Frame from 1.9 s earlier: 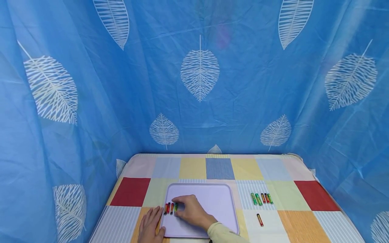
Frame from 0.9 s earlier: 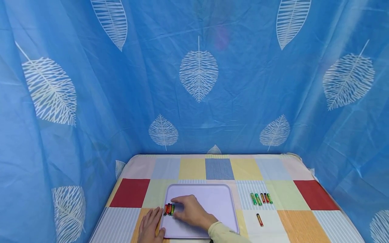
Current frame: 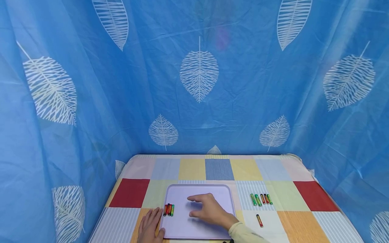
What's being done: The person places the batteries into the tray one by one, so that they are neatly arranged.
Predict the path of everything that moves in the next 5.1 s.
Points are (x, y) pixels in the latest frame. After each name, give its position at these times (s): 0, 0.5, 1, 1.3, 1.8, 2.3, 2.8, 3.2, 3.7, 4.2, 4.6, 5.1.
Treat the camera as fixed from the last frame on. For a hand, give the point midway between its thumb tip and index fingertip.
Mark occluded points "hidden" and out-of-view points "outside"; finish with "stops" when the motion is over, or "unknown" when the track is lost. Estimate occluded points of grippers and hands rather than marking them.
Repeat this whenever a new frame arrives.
orange and black battery: (260, 221) (260, 221) (260, 221) (260, 221) (260, 221) (260, 221) (260, 220) (260, 220) (250, 213) (233, 208) (220, 206) (206, 206)
right hand: (189, 208) (203, 209) (217, 211) (226, 213) (242, 215) (256, 221) (258, 222) (258, 221) (249, 214) (233, 209) (220, 207) (207, 206)

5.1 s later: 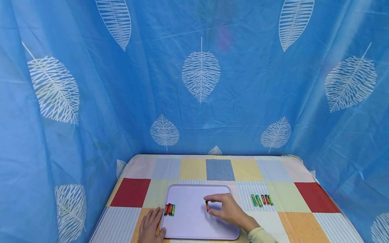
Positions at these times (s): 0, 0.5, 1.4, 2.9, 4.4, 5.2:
orange and black battery: (207, 207) (196, 207) (180, 209) (176, 211) stops
right hand: (208, 207) (196, 207) (179, 209) (183, 208) (242, 206) (268, 204)

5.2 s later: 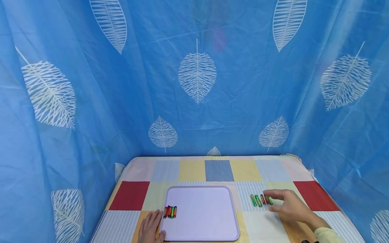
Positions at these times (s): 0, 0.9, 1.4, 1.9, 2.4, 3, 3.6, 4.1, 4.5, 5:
green and yellow battery: (270, 200) (270, 200) (272, 201) (265, 200) (248, 201) (228, 202) (207, 207) (192, 210) (183, 212) (178, 213)
right hand: (267, 203) (269, 201) (272, 202) (265, 201) (248, 201) (227, 203) (207, 208) (192, 211) (182, 212) (176, 213)

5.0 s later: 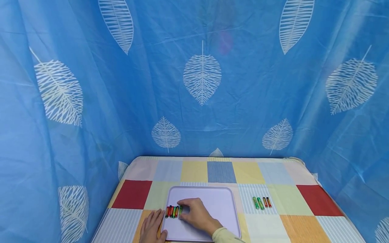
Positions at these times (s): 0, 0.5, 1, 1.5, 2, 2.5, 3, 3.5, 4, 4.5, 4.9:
right hand: (178, 212) (179, 211) (187, 209) (203, 211) (223, 211) (243, 209) (262, 207) (271, 205) (269, 203) stops

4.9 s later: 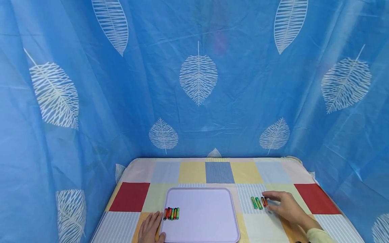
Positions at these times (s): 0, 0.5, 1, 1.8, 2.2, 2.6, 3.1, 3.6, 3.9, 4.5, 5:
red and black battery: (266, 202) (248, 204) (225, 209) (196, 209) (186, 211) (182, 212) stops
right hand: (266, 203) (247, 205) (225, 209) (195, 209) (185, 211) (181, 213) (179, 213) (187, 210) (197, 209) (218, 206) (233, 204)

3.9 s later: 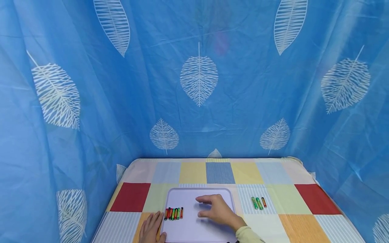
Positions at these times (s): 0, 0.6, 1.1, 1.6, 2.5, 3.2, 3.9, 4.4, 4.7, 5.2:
orange and black battery: (264, 202) (264, 202) (264, 202) (264, 202) (264, 201) (265, 201) (248, 201) (229, 205) (216, 205) (198, 207)
right hand: (198, 209) (218, 206) (234, 204) (251, 201) (264, 202) (265, 202) (248, 202) (228, 205) (216, 205) (198, 207)

